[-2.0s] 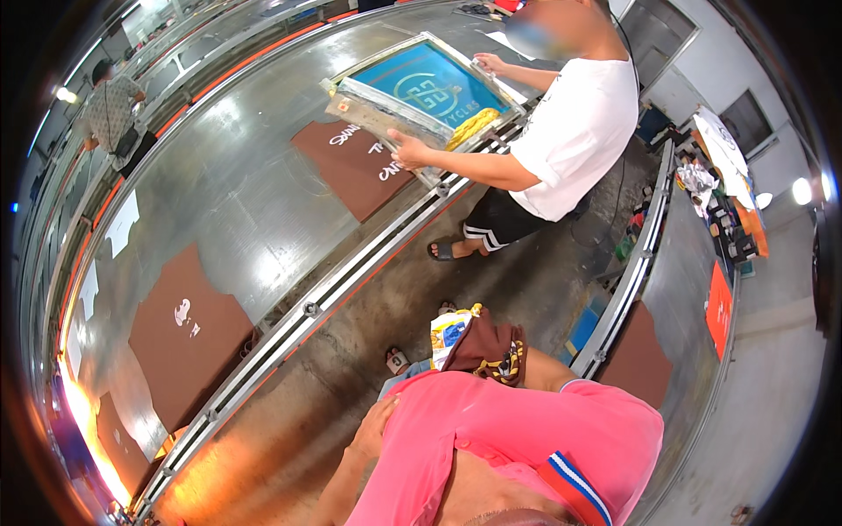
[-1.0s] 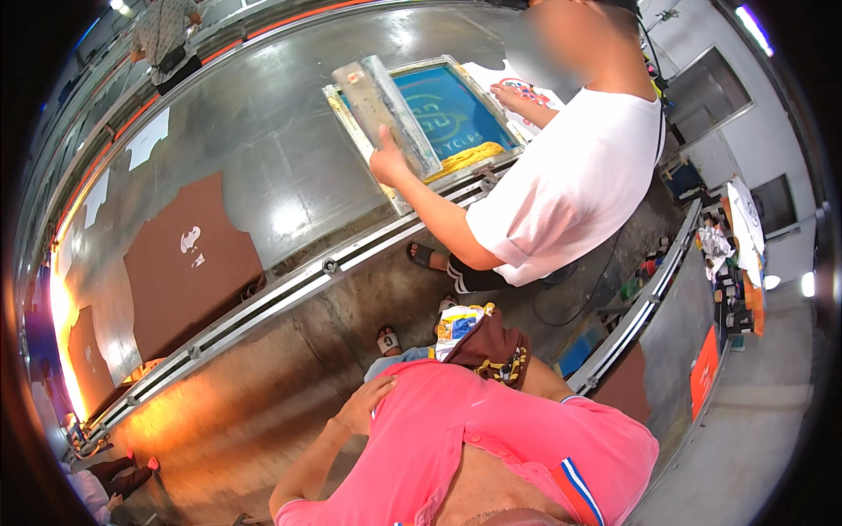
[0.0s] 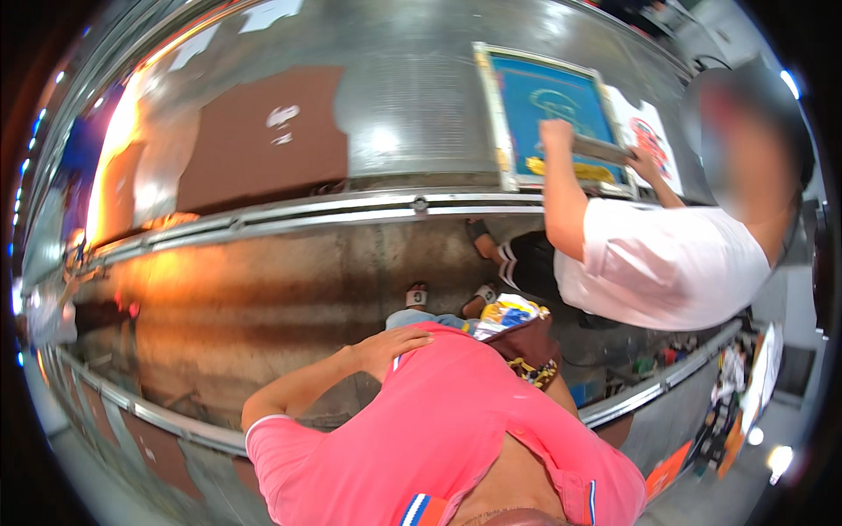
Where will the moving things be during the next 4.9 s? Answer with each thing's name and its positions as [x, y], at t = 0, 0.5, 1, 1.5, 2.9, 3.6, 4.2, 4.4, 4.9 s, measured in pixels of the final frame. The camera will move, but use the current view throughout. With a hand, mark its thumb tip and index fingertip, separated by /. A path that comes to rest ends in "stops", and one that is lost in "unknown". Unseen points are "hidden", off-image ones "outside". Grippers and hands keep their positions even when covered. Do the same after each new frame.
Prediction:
bundle of printed fabric samples: [517, 342] [522, 336] [516, 337] [512, 333] [454, 285] [354, 306] [279, 197] stops
left hand: [406, 389]/[432, 342] [402, 398]/[434, 345] [397, 398]/[432, 347] [405, 356]/[423, 324] [427, 273]/[427, 262] [305, 286]/[322, 266] [235, 160]/[233, 160] [241, 145]/[235, 153] [251, 163]/[238, 175]
right hand: [493, 329]/[490, 312] [494, 334]/[497, 321] [491, 331]/[494, 318] [495, 303]/[496, 292] [460, 271]/[447, 256] [406, 291]/[403, 283] [313, 137]/[312, 150] [295, 124]/[304, 133] [301, 140]/[316, 146]

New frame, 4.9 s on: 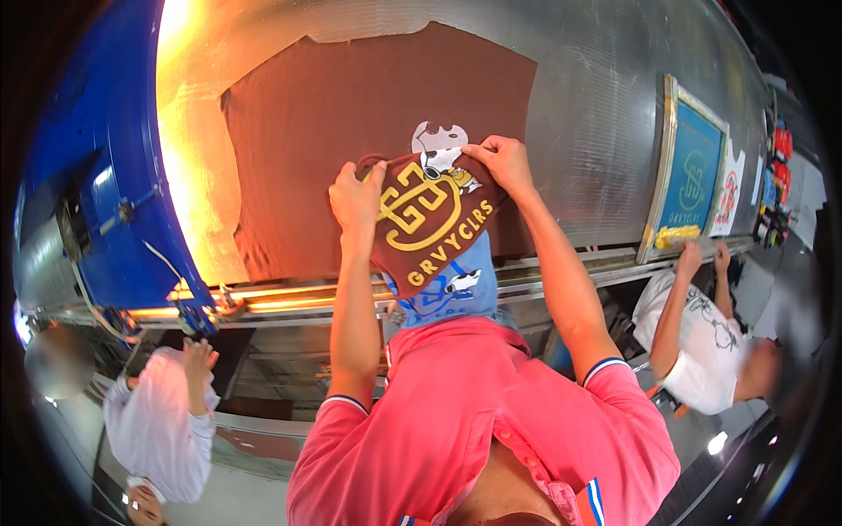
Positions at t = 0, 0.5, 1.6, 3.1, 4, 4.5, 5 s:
bundle of printed fabric samples: [434, 226] [424, 227] [434, 423] [421, 429] [423, 426] [420, 428] [411, 425]
left hand: [381, 166]/[353, 175] [457, 212]/[445, 175] [480, 445]/[454, 437] [414, 448]/[418, 446] [413, 443]/[423, 440] [412, 448]/[413, 446] [411, 445]/[411, 446]
right hand: [465, 149]/[481, 156] [463, 150]/[480, 164] [402, 448]/[383, 449] [392, 446]/[388, 445] [393, 445]/[389, 441] [388, 449]/[387, 442] [381, 447]/[380, 443]

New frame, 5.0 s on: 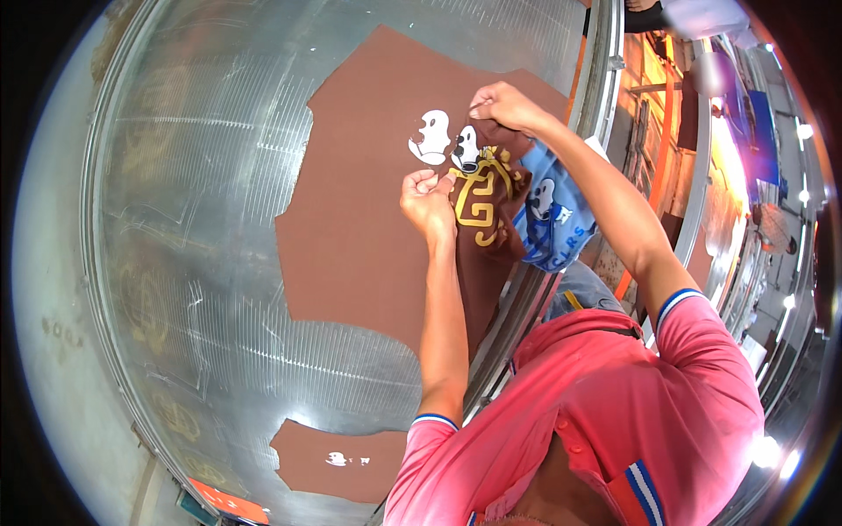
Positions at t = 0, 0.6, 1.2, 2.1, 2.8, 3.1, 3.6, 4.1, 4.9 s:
left hand: [450, 175]/[436, 173] [425, 172]/[423, 179] [414, 213]/[403, 211] [439, 280]/[409, 298] [461, 286]/[430, 298] [467, 285]/[435, 297] [467, 287]/[434, 298] [468, 277]/[433, 291] [466, 287]/[433, 298]
right hand: [472, 111]/[476, 113] [457, 94]/[471, 93] [436, 172]/[439, 135] [423, 164]/[426, 132] [521, 54]/[531, 33] [521, 50]/[531, 30] [524, 50]/[533, 30] [515, 43]/[524, 24] [521, 49]/[530, 28]

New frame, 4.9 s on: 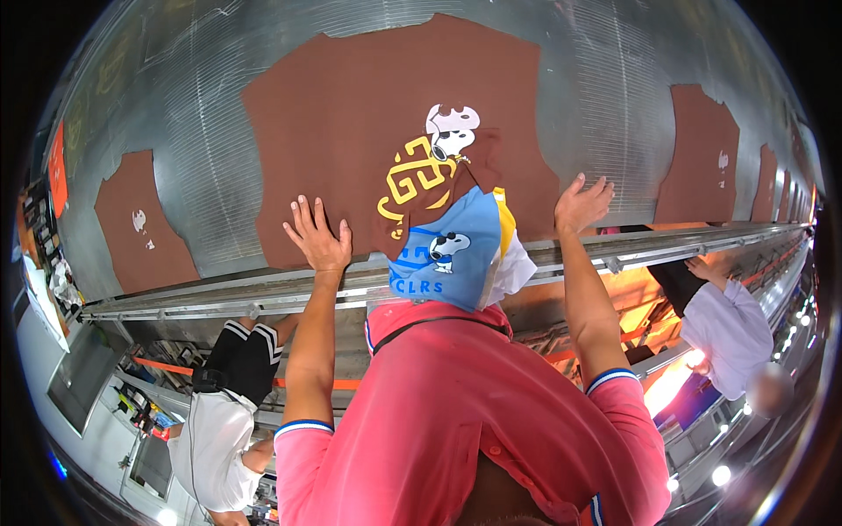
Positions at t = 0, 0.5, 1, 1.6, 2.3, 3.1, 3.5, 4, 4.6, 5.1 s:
bundle of printed fabric samples: [450, 221] [450, 221] [450, 221] [450, 221] [450, 221] [450, 221] [450, 221] [450, 221] [447, 221] [428, 413]

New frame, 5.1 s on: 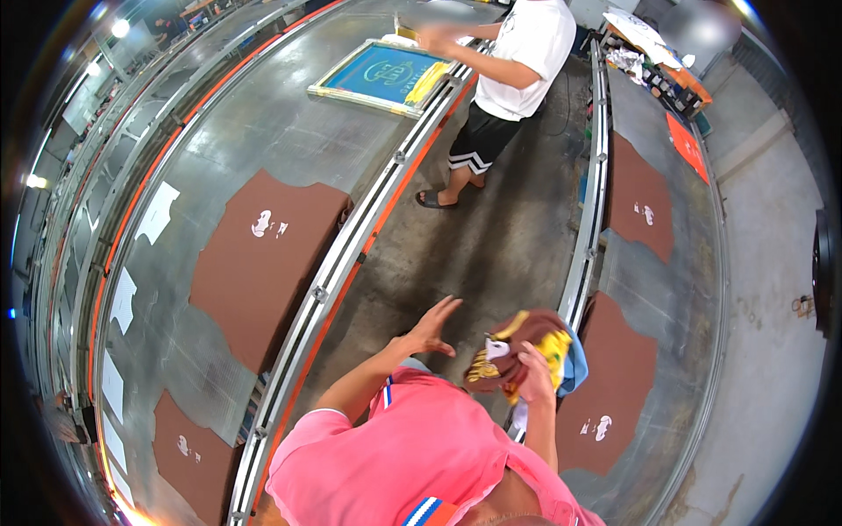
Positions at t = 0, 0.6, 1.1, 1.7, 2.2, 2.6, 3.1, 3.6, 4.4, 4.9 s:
bundle of printed fabric samples: [526, 355] [463, 291] [473, 232] [483, 229] [512, 219] [484, 211] [456, 201] [455, 208] [447, 211] [458, 231]
left hand: [451, 351]/[458, 314] [454, 311]/[449, 274] [454, 260]/[456, 251] [460, 213]/[469, 212] [487, 204]/[503, 205] [475, 220]/[483, 222] [458, 216]/[469, 214] [461, 220]/[469, 221] [455, 228]/[462, 228] [440, 239]/[437, 237]
right hand: [522, 356]/[517, 343] [501, 270]/[485, 265] [496, 206]/[483, 206] [510, 237]/[509, 238] [538, 240]/[530, 237] [503, 228]/[501, 230] [477, 239]/[472, 238] [474, 241]/[470, 239] [471, 244]/[467, 240] [459, 250]/[463, 247]

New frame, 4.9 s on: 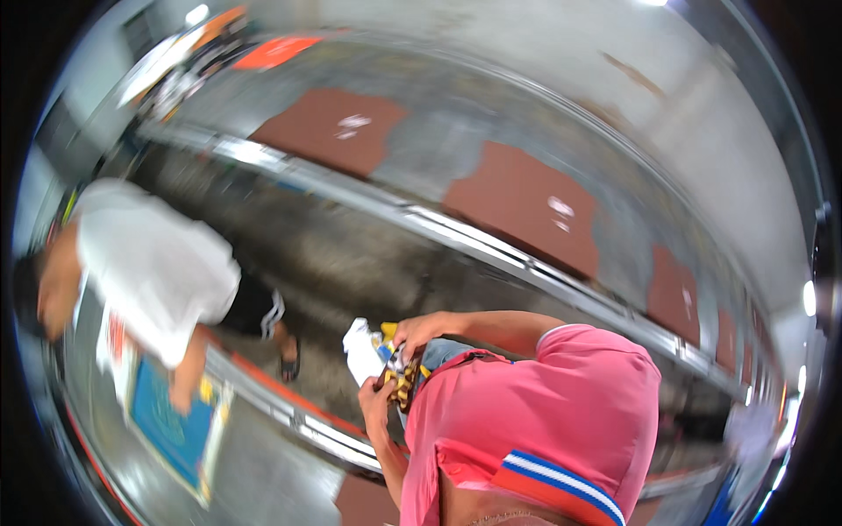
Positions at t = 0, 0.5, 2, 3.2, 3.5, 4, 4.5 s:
bundle of printed fabric samples: [388, 362] [467, 370] [439, 365] [314, 216] [219, 190] [181, 208] [156, 181]
left hand: [394, 380]/[389, 382] [439, 374]/[434, 369] [448, 384]/[440, 381] [310, 215]/[317, 224] [232, 187]/[238, 186] [177, 189]/[182, 189] [158, 175]/[162, 177]
right hand: [411, 362]/[401, 354] [482, 367]/[480, 362] [456, 337]/[453, 343] [291, 204]/[296, 211] [254, 199]/[260, 201] [237, 200]/[242, 197] [168, 179]/[171, 187]

